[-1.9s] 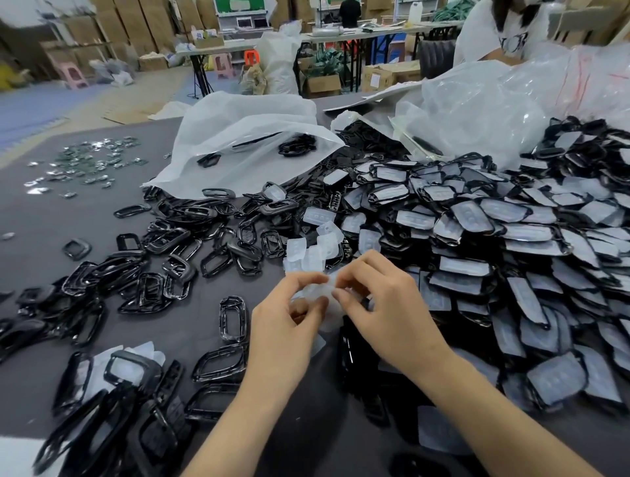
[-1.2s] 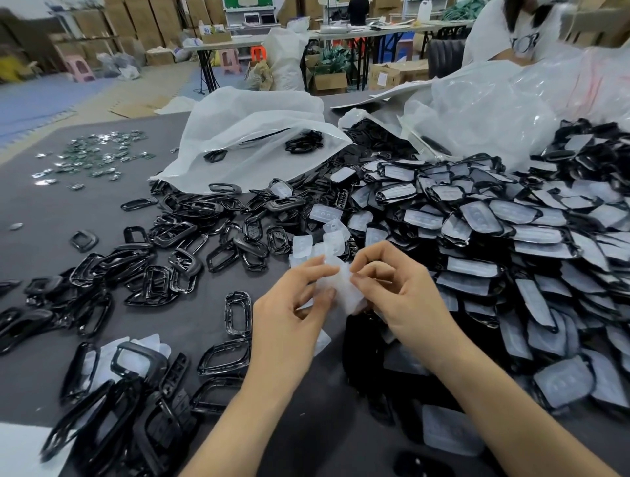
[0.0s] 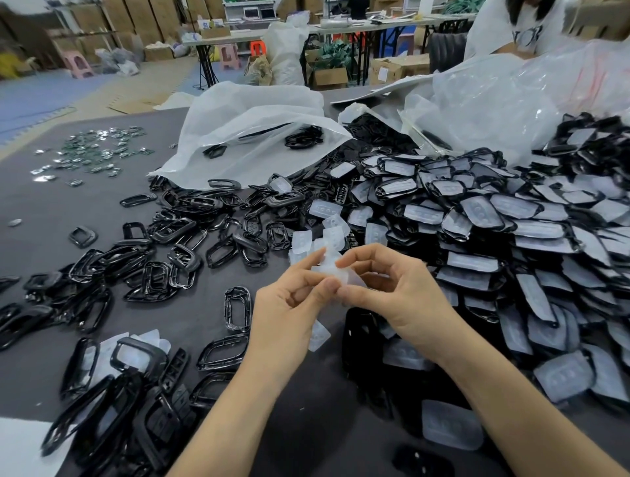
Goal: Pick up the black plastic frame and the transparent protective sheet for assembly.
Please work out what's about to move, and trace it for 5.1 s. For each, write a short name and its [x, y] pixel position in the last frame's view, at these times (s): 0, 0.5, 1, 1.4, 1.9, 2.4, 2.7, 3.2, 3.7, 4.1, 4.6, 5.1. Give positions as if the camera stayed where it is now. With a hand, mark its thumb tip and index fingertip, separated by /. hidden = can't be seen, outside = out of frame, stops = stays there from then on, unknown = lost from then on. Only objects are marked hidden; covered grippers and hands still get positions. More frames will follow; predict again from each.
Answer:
translucent protective sheet: [337, 274] [337, 289] [337, 273] [325, 266] [332, 270] [323, 284] [367, 271] hidden hidden hidden hidden [398, 265]
glossy black plastic frame: hidden hidden hidden hidden hidden hidden hidden [247, 260] [267, 251] [295, 311] [325, 261] [352, 259]
black button insert: [422, 461] [422, 461] [422, 461] [422, 461] [422, 461] [422, 461] [422, 461] [422, 461] [422, 461] [398, 350] [374, 238] [381, 247]
left hand: [336, 282]/[347, 284] [338, 282]/[345, 291] [316, 265]/[323, 279] [301, 263]/[314, 272] [307, 268]/[319, 278] [305, 272]/[315, 288] [291, 267]/[299, 268] [245, 292]/[256, 265] [270, 263]/[263, 221] [305, 300]/[321, 274] [313, 272]/[315, 245] [342, 273]/[345, 243]
right hand: [333, 292]/[336, 268] [337, 297]/[332, 280] [349, 275]/[345, 268] [312, 307]/[332, 259] [329, 285]/[335, 262] [329, 293]/[332, 229] [346, 274]/[349, 268] [386, 262]/[362, 268] [368, 412]/[384, 401] [382, 404]/[381, 402] [377, 233]/[381, 225] [390, 229]/[387, 233]

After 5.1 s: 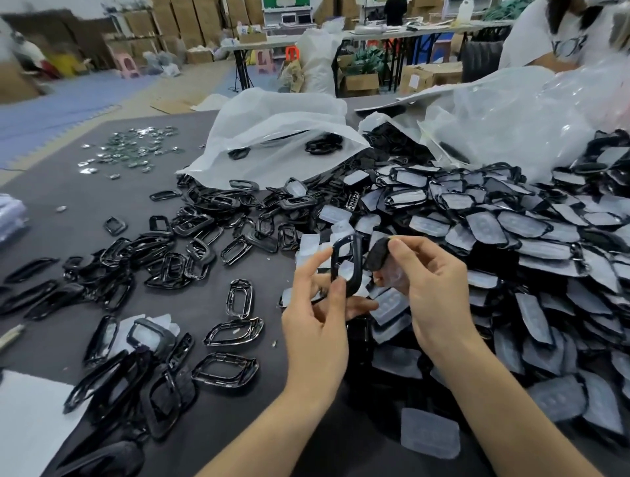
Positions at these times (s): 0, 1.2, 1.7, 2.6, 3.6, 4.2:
translucent protective sheet: [392, 272] [389, 276] [389, 280] [394, 281] [390, 292] hidden
glossy black plastic frame: [346, 264] [356, 272] [352, 284] [344, 281] [329, 263] [335, 264]
black button insert: [377, 254] [361, 261] [360, 272] [370, 260] [353, 264] [348, 272]
left hand: [337, 276]/[339, 248] [354, 288]/[356, 265] [351, 284]/[356, 267] [336, 276]/[331, 257] [340, 273]/[342, 261] [340, 278]/[347, 253]
right hand: [388, 237]/[383, 241] [379, 252]/[379, 248] [373, 258]/[367, 256] [380, 247]/[371, 261] [366, 268]/[363, 276] [347, 277]/[353, 284]

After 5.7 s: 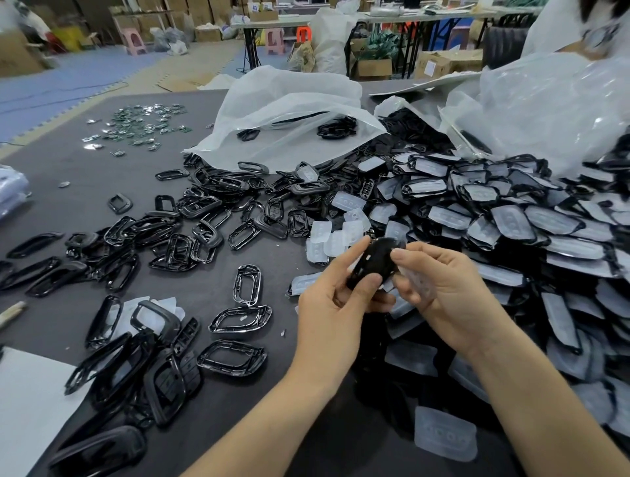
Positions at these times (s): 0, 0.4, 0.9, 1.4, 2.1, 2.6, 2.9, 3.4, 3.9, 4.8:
translucent protective sheet: [417, 282] [419, 275] [421, 265] [423, 257] [408, 264] [401, 276] [376, 266] [373, 259] [372, 275] [380, 281]
glossy black plastic frame: [373, 264] [383, 252] [373, 285] [355, 278] [353, 274] [355, 272] [349, 271] [342, 267] [355, 274] [373, 281]
black button insert: [376, 260] [383, 250] [377, 282] [360, 273] [358, 270] [361, 270] hidden hidden hidden hidden
left hand: [376, 276]/[377, 240] [344, 248]/[374, 261] [384, 288]/[409, 301] [355, 269]/[372, 261] [353, 267]/[370, 260] [355, 268]/[372, 260] [358, 266]/[373, 257] [350, 263]/[364, 251] [375, 267]/[380, 244] [375, 279]/[394, 257]
right hand: [391, 258]/[395, 264] [403, 245]/[397, 244] [385, 275]/[367, 267] [408, 241]/[414, 220] [396, 243]/[405, 237] [396, 257]/[421, 258] [397, 254]/[398, 240] [387, 255]/[385, 250] [372, 259]/[378, 258] [387, 266]/[380, 255]

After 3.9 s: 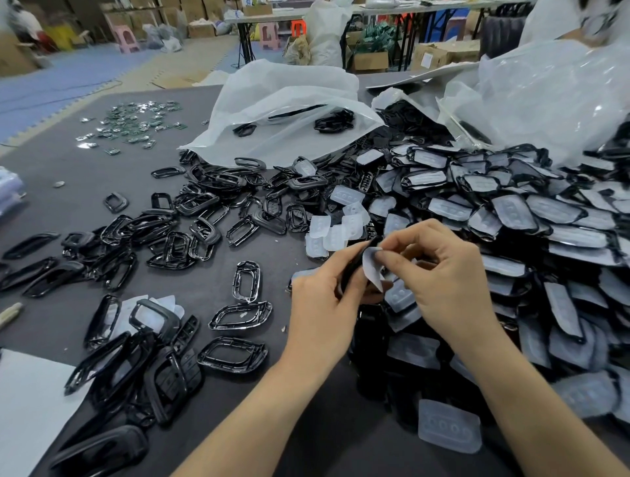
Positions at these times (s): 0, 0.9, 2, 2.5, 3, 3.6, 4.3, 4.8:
translucent protective sheet: [373, 269] [381, 275] [381, 278] [378, 270] [378, 268] hidden hidden hidden
glossy black plastic frame: [355, 268] [374, 275] [376, 278] [375, 271] [375, 269] [390, 262] [387, 258] [384, 254]
left hand: [375, 260]/[381, 237] [376, 272]/[394, 249] [366, 267]/[387, 256] [346, 247]/[390, 251] [357, 261]/[380, 250] [380, 268]/[399, 245] [365, 262]/[385, 255] [360, 261]/[382, 246]
right hand: [373, 252]/[379, 251] [388, 260]/[381, 248] [382, 257]/[385, 256] [388, 249]/[386, 247] [387, 248]/[386, 248] [397, 235]/[396, 251] [404, 240]/[397, 250] [407, 236]/[389, 249]

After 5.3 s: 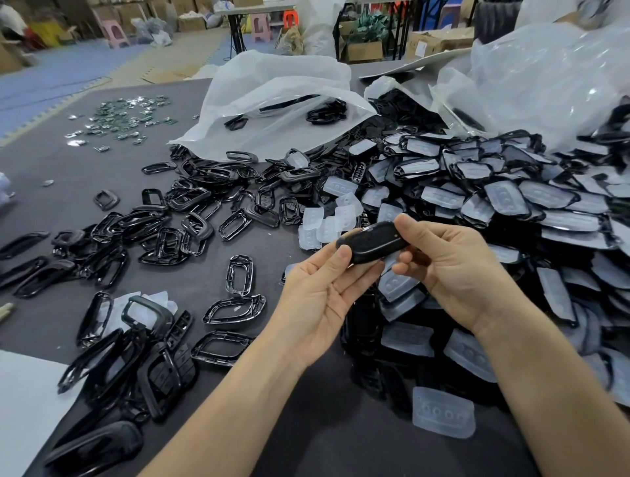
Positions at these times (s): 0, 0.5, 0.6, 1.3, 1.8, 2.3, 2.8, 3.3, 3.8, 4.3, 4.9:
translucent protective sheet: hidden [397, 234] [388, 240] [383, 246] [384, 245] [382, 250] [387, 248] [435, 227] [482, 207] [529, 186] [485, 213]
glossy black plastic frame: [373, 242] [387, 241] [386, 243] [382, 247] [382, 246] [380, 251] [386, 251] [373, 249] [388, 260] [535, 192] [487, 216]
black button insert: [373, 240] hidden hidden hidden hidden hidden hidden [374, 248] [390, 259] hidden hidden
left hand: [349, 251]/[366, 236] [364, 254]/[385, 235] [362, 256]/[385, 232] [377, 271]/[376, 220] [372, 274]/[383, 251] [371, 275]/[381, 226] [373, 267]/[376, 239] [353, 252]/[369, 244] [376, 254]/[380, 256] [290, 257]/[284, 222] [298, 246]/[282, 238]
right hand: [398, 220]/[381, 237] [414, 200]/[395, 224] [401, 219]/[392, 225] [409, 221]/[394, 220] [410, 221]/[395, 222] [394, 234]/[392, 232] [397, 226]/[394, 230] [387, 243]/[389, 242] [398, 248]/[408, 255] [529, 194]/[533, 188] [471, 204]/[461, 193]

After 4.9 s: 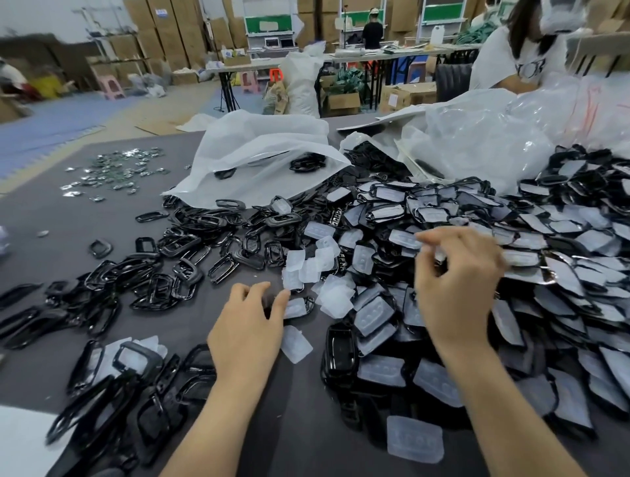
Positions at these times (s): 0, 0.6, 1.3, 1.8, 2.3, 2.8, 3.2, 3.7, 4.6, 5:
glossy black plastic frame: hidden [273, 290] [314, 303] [306, 293] [319, 300] [326, 287] [328, 292] [322, 293] [323, 303] [330, 306]
black button insert: hidden hidden hidden hidden [334, 297] [343, 289] [344, 283] [342, 283] [331, 299] [334, 306]
black key shell with translucent cover: [341, 351] [334, 351] [330, 340] [323, 349] stops
left hand: [282, 286]/[267, 279] [271, 277]/[276, 253] [308, 287]/[313, 266] [301, 284]/[294, 253] [311, 285]/[312, 277] [328, 296]/[335, 262] [325, 289]/[333, 269] [329, 287]/[337, 266] [331, 313]/[338, 266] [322, 317]/[341, 270]
right hand: [427, 245]/[419, 236] [317, 386]/[338, 366] [328, 395]/[309, 360] [328, 339]/[316, 320] [333, 296]/[331, 280] [349, 277]/[342, 283] [356, 275]/[346, 278] [356, 276]/[351, 278] [341, 287]/[335, 285] [338, 295]/[334, 294]

